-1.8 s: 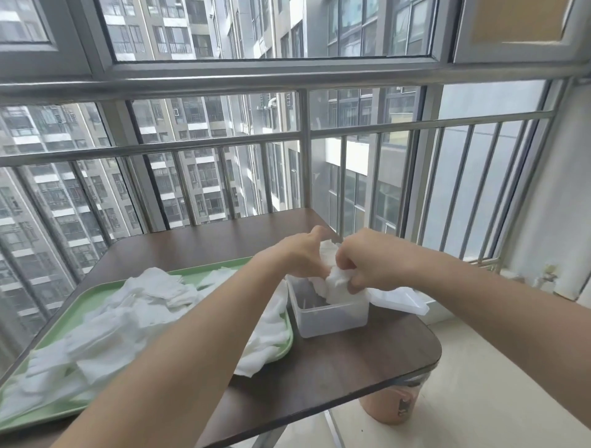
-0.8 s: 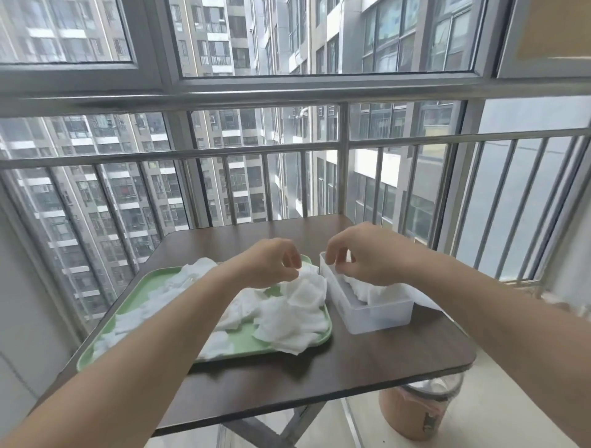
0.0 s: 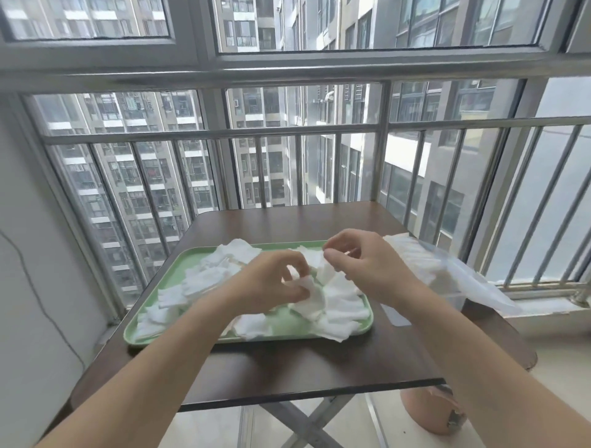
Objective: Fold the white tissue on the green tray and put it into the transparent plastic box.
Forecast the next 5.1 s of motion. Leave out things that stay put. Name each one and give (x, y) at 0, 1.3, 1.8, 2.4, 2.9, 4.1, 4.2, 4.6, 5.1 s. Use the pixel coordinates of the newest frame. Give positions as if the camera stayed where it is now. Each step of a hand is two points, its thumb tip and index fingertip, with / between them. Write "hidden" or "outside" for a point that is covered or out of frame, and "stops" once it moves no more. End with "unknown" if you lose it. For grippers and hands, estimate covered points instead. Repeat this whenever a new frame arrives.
stack of white tissue squares: (307, 296) (284, 253) (275, 248) (260, 241) (277, 238) (235, 258) (238, 260) (261, 263) (285, 266)
left hand: (308, 293)/(305, 283) (290, 246)/(286, 244) (281, 242)/(265, 234) (261, 234)/(253, 226) (266, 231)/(265, 227) (215, 258)/(214, 247) (218, 260)/(218, 249) (251, 263)/(249, 257) (268, 253)/(277, 256)
right hand: (324, 253)/(323, 251) (304, 228)/(304, 224) (282, 247)/(274, 239) (310, 217)/(302, 219) (273, 234)/(278, 235) (254, 312)/(252, 313) (261, 295)/(260, 298) (267, 264)/(262, 260) (269, 265)/(273, 244)

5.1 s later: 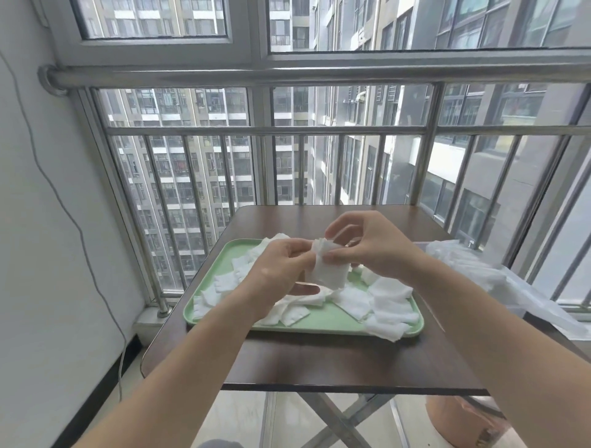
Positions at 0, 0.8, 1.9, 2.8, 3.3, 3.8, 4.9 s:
stack of white tissue squares: (327, 263) (322, 251) (352, 257) (360, 273) (370, 278) (378, 262) (536, 252)
left hand: (324, 248)/(332, 252) (320, 252)/(318, 242) (348, 254)/(350, 248) (352, 272)/(359, 263) (358, 274)/(361, 266) (360, 244)/(377, 254) (493, 301)/(481, 243)
right hand: (323, 260)/(327, 240) (347, 314)/(355, 292) (352, 253)/(349, 248) (379, 356)/(374, 320) (383, 272)/(383, 269) (376, 254)/(379, 245) (526, 251)/(523, 244)

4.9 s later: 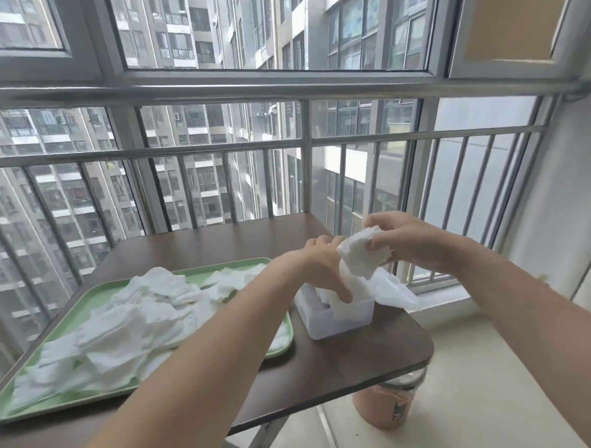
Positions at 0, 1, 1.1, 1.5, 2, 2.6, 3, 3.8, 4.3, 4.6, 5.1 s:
stack of white tissue squares: (363, 251) (341, 290) (340, 291) (345, 296) (352, 304) stops
stack of white tissue squares: hidden hidden hidden hidden (265, 310) (259, 305) (211, 286) (170, 285) (147, 281) (156, 273) (185, 265)
left hand: (353, 297)/(344, 244) (337, 285)/(331, 248) (337, 289)/(333, 249) (328, 300)/(326, 240) (260, 293)/(263, 276) (264, 310)/(255, 291) (214, 286)/(207, 278) (173, 284)/(173, 274) (144, 287)/(155, 272) (102, 298)/(122, 280) (161, 285)/(162, 288)
right hand: (364, 249)/(361, 243) (345, 289)/(330, 282) (346, 291)/(331, 283) (364, 283)/(342, 281) (291, 266)/(276, 268) (271, 268)/(256, 266) (260, 330)/(242, 313) (169, 285)/(171, 273) (141, 277)/(153, 263) (157, 268)/(168, 268) (189, 261)/(195, 260)

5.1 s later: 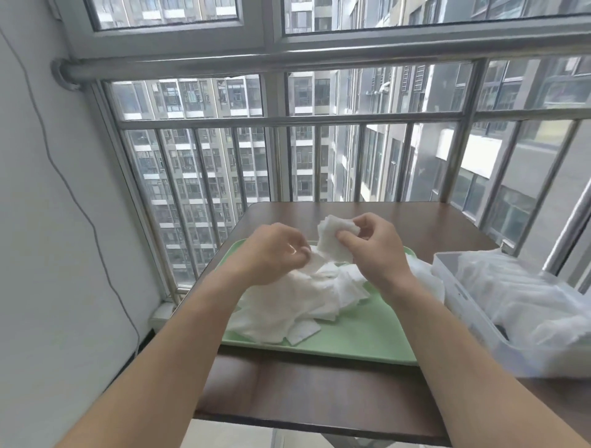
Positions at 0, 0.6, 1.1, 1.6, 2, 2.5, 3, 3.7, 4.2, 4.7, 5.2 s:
stack of white tissue squares: (336, 237) (326, 241) (343, 238) (325, 246) (322, 250) (316, 248) (309, 248) (306, 257) (306, 257) (299, 255) (304, 252)
left hand: (309, 253)/(309, 256) (324, 235)/(320, 232) (289, 228)/(288, 235) (277, 280)/(281, 258) (275, 260)/(276, 245) (296, 243)/(296, 221) (305, 237)/(298, 222) (234, 290)/(243, 270) (228, 292)/(229, 251) (288, 256)/(282, 233) (305, 243)/(292, 227)
right hand: (339, 234)/(345, 234) (325, 236)/(329, 235) (346, 242)/(346, 232) (325, 246)/(329, 239) (324, 249)/(326, 244) (320, 253)/(325, 245) (317, 229)/(308, 243) (307, 264)/(312, 253) (308, 263)/(313, 253) (306, 262)/(310, 253) (311, 244)/(302, 245)

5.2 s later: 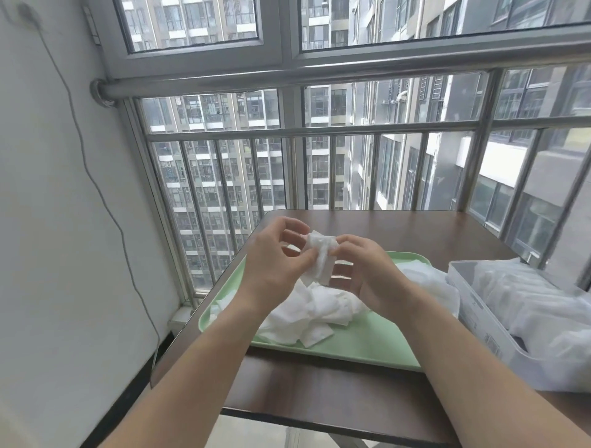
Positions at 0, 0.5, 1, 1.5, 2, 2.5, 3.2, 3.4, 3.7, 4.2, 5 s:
stack of white tissue squares: (319, 257) (320, 261) (325, 260) (327, 259) (350, 244) (327, 251) (331, 246) (330, 247) (334, 247) (350, 239) (339, 240)
left hand: (320, 248)/(307, 232) (258, 271)/(250, 267) (258, 272)/(258, 257) (290, 249)/(298, 233) (297, 254)/(295, 241) (314, 249)/(311, 230) (323, 240)/(313, 221) (318, 240)/(309, 221) (324, 240)/(314, 222) (304, 250)/(303, 253) (342, 239)/(329, 227)
right hand: (326, 249)/(317, 250) (317, 262)/(323, 254) (322, 261)/(327, 252) (325, 261)/(329, 254) (347, 242)/(354, 236) (324, 254)/(333, 246) (330, 240)/(339, 242) (334, 243)/(341, 241) (340, 227)/(329, 237) (355, 232)/(359, 233) (336, 242)/(345, 235)

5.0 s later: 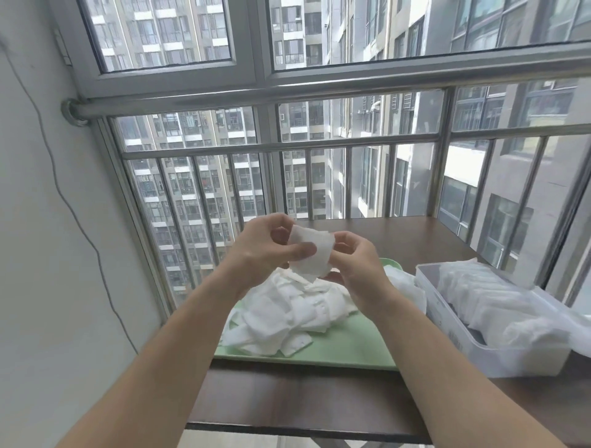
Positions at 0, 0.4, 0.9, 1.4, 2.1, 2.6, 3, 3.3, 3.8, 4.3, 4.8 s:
stack of white tissue squares: (311, 251) (322, 228) (404, 232) (472, 229) (434, 272) (431, 276) (441, 276) stops
white tissue squares: hidden hidden hidden (423, 306) (423, 306) (423, 306) (408, 292) (403, 289) (335, 231) (319, 232) (328, 233)
left hand: (314, 251)/(301, 239) (330, 218)/(319, 216) (410, 218)/(371, 215) (450, 237)/(431, 239) (460, 298)/(420, 272) (463, 297)/(419, 271) (403, 286)/(407, 272) (400, 301)/(402, 288) (342, 219)/(334, 226) (323, 236)/(327, 228) (314, 226)/(332, 226)
right hand: (310, 253)/(319, 245) (325, 234)/(335, 228) (437, 222)/(414, 224) (476, 234)/(464, 221) (447, 271)/(429, 262) (434, 272)/(427, 259) (440, 245)/(426, 253) (417, 235)/(406, 230) (341, 220)/(346, 216) (358, 221)/(355, 226) (338, 239)/(339, 238)

